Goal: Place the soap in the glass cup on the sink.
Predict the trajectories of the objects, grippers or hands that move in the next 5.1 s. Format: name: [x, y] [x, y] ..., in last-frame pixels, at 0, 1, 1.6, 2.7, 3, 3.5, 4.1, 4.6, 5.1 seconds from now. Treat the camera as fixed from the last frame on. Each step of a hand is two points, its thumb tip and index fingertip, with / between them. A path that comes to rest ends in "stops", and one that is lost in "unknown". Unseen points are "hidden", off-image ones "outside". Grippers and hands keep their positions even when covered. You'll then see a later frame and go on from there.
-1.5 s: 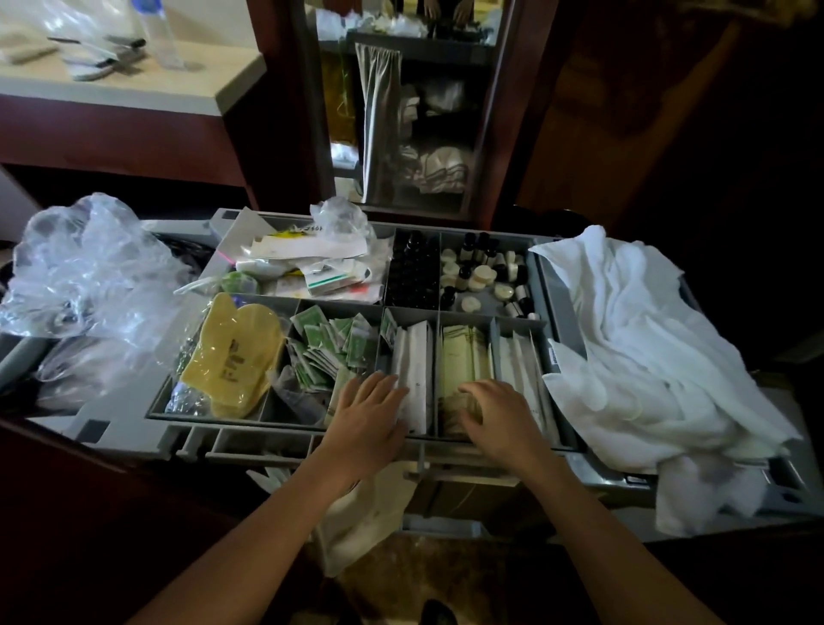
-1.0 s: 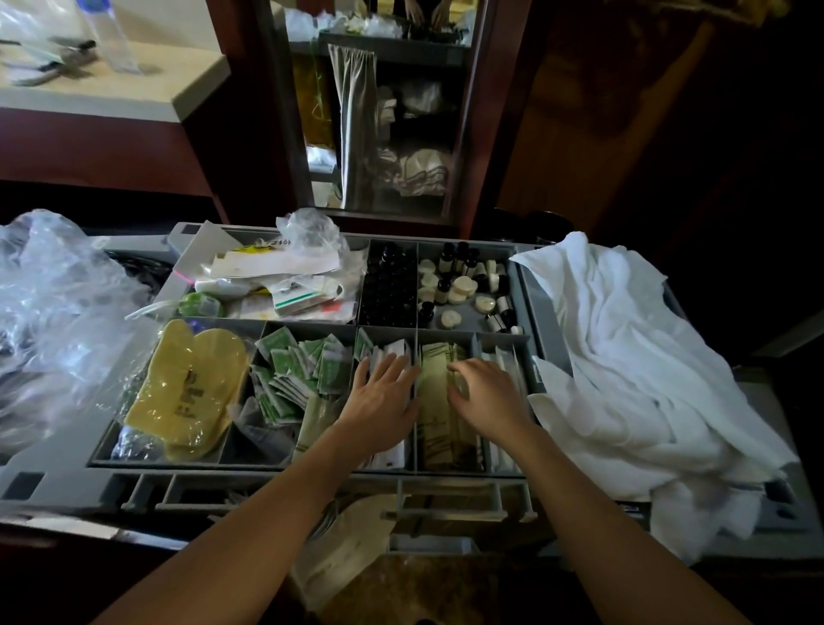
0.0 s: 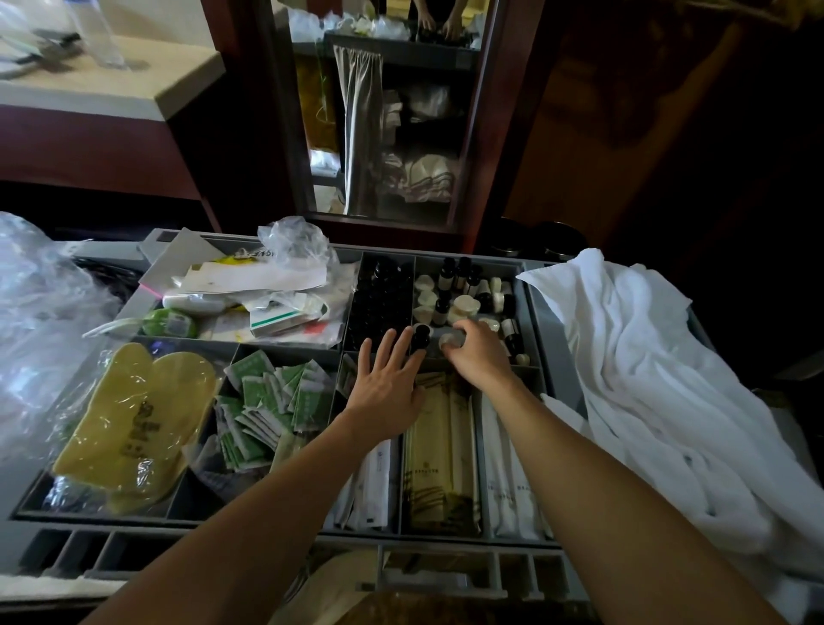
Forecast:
small round white soap: [451, 338] [455, 336] [494, 383] outside outside hidden hidden hidden hidden
left hand: [420, 385]/[422, 343] [418, 386]/[418, 341] [420, 431]/[424, 382] outside outside unknown
right hand: [443, 341]/[454, 324] [446, 337]/[453, 322] [487, 399]/[488, 366] outside outside unknown

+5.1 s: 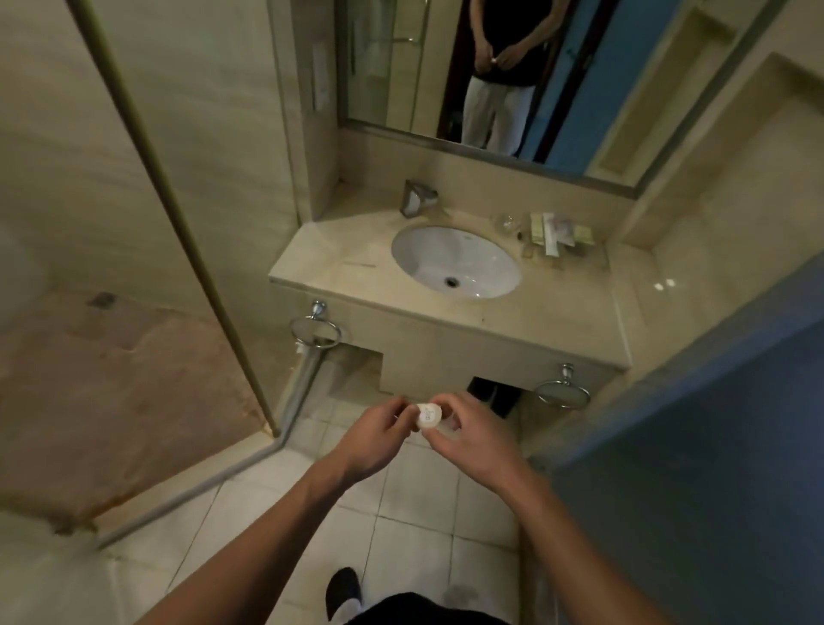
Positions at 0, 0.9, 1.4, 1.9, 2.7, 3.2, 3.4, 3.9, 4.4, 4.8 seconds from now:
small round white soap: [429, 415] [511, 283] [516, 245] [514, 216] [506, 215] stops
left hand: [418, 406]/[418, 424] [505, 282]/[504, 285] [507, 243]/[507, 249] [506, 216]/[505, 220] [494, 220]/[496, 218] [494, 218]/[497, 216] [494, 218]/[497, 216] [494, 219]/[496, 215] [493, 213]/[493, 208] [494, 215]/[491, 218]
right hand: [422, 428]/[428, 404] [509, 291]/[512, 275] [515, 249]/[518, 241] [512, 217]/[517, 212] [506, 217]/[509, 214] [505, 219]/[507, 217] [505, 220]/[507, 219] [506, 220]/[509, 217] [523, 210]/[522, 208] [518, 219]/[519, 219]

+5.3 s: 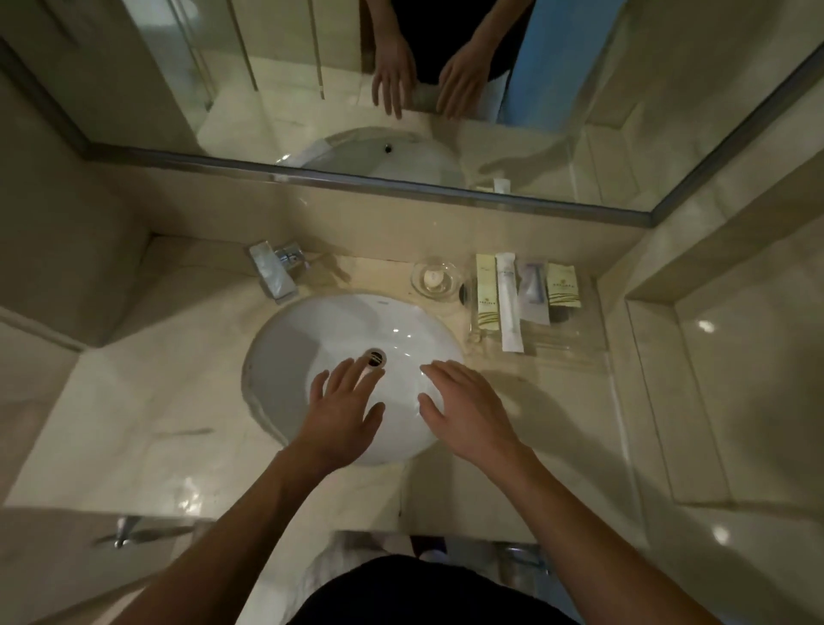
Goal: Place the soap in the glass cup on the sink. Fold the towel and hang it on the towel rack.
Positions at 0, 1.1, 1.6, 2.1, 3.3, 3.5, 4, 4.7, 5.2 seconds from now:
left hand: [382, 403]/[378, 371] outside outside unknown
right hand: [424, 392]/[426, 361] outside outside unknown

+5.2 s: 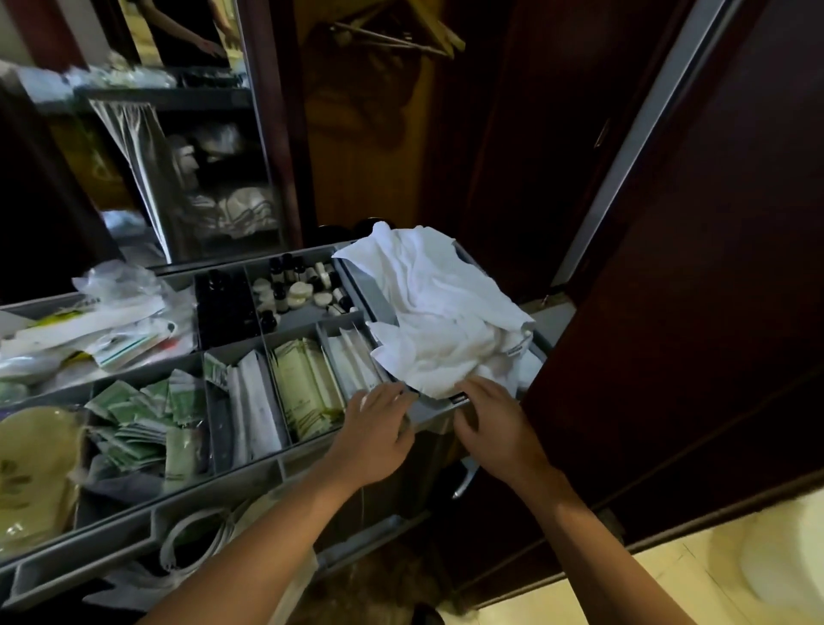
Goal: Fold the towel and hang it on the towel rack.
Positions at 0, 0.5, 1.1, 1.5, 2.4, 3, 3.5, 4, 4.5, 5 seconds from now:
white hand towel with red logo: [470, 338] [470, 338] [472, 329] [472, 336] [475, 348] [500, 405] [526, 473] [597, 528] outside outside
left hand: [411, 421]/[418, 389] [432, 363]/[434, 336] [441, 342]/[442, 317] [444, 346]/[448, 318] [462, 340]/[467, 327] [487, 394]/[491, 380] [497, 445]/[504, 437] [614, 564]/[621, 544] outside outside
right hand: [460, 416]/[461, 387] [463, 355]/[462, 336] [487, 334]/[486, 321] [473, 340]/[477, 334] [493, 359]/[489, 349] [507, 418]/[511, 392] [556, 540]/[558, 505] outside/[663, 599] outside outside

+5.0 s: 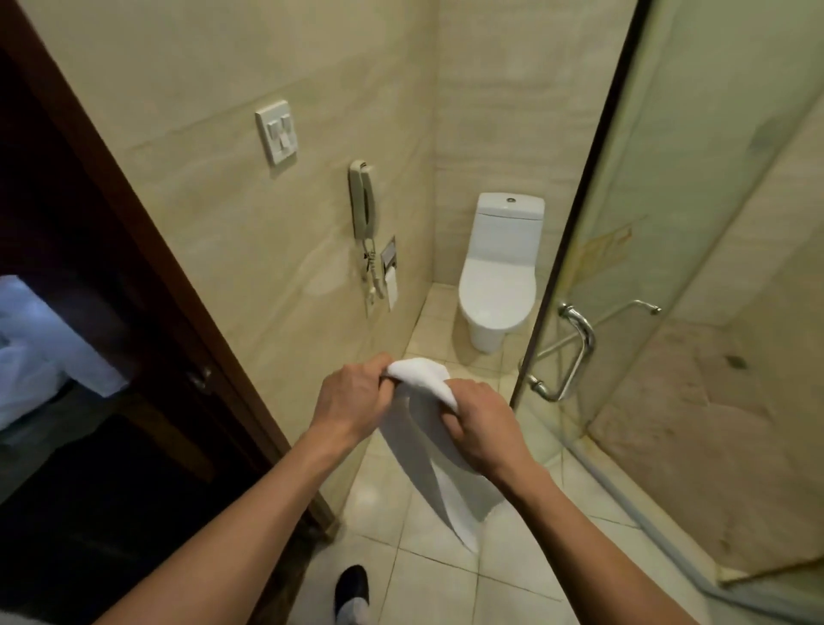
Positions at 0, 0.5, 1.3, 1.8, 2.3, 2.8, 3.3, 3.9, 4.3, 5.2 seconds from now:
white hand towel with red logo: [431, 432] [422, 351] [488, 322] [517, 365] [638, 392] [679, 396] [614, 354] [534, 265] [521, 236] [537, 202]
glass shower door with chrome handle: [618, 303] [618, 303] [658, 301] [733, 343] [799, 365] outside [668, 190] stops
left hand: [388, 376]/[387, 373] [447, 307]/[445, 307] [493, 293]/[487, 291] [570, 330]/[556, 325] [673, 343]/[652, 352] [697, 355]/[682, 363] [621, 307]/[628, 309] [549, 224]/[548, 231] [532, 207]/[526, 209] [535, 169]/[539, 176]
right hand: [449, 413]/[443, 401] [484, 335]/[487, 332] [514, 320]/[520, 324] [600, 362]/[606, 374] [712, 414]/[726, 418] [737, 369]/[748, 350] [649, 327]/[654, 301] [561, 228]/[558, 225] [536, 214]/[533, 199] [552, 168]/[550, 163]

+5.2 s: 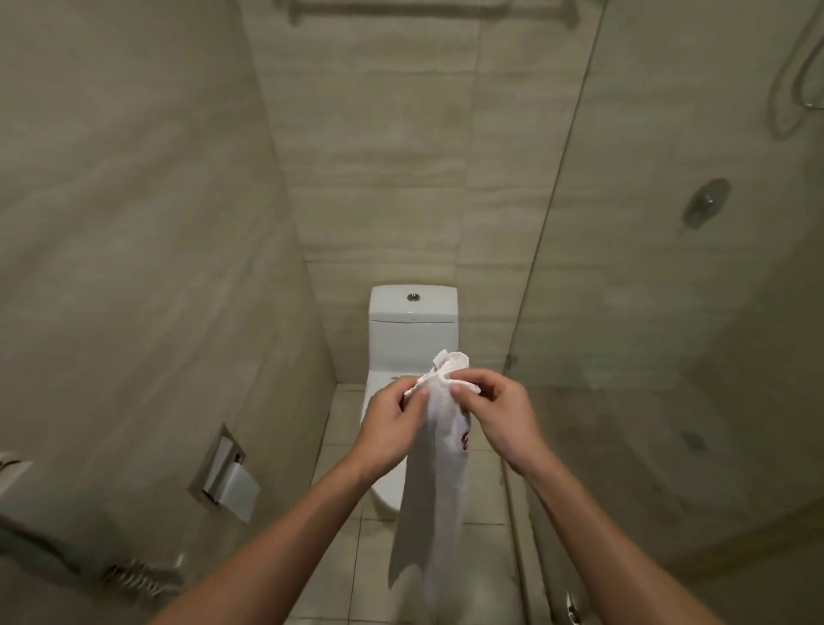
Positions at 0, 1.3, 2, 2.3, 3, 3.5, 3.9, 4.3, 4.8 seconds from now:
white hand towel with red logo: [435, 477] [385, 417] [393, 410] [392, 409] [400, 405] [407, 398] [420, 412] [426, 428] [408, 402]
left hand: [424, 388]/[433, 398] [352, 319]/[347, 330] [352, 324]/[354, 322] [357, 322]/[358, 318] [352, 326]/[361, 315] [354, 320]/[365, 311] [383, 350]/[384, 339] [443, 347]/[437, 352] [422, 298]/[428, 299]
right hand: [455, 388]/[449, 378] [457, 329]/[449, 336] [459, 343]/[448, 341] [462, 336]/[458, 335] [455, 323]/[455, 319] [460, 317]/[460, 314] [449, 332]/[446, 314] [447, 337]/[439, 321] [444, 386]/[444, 386]

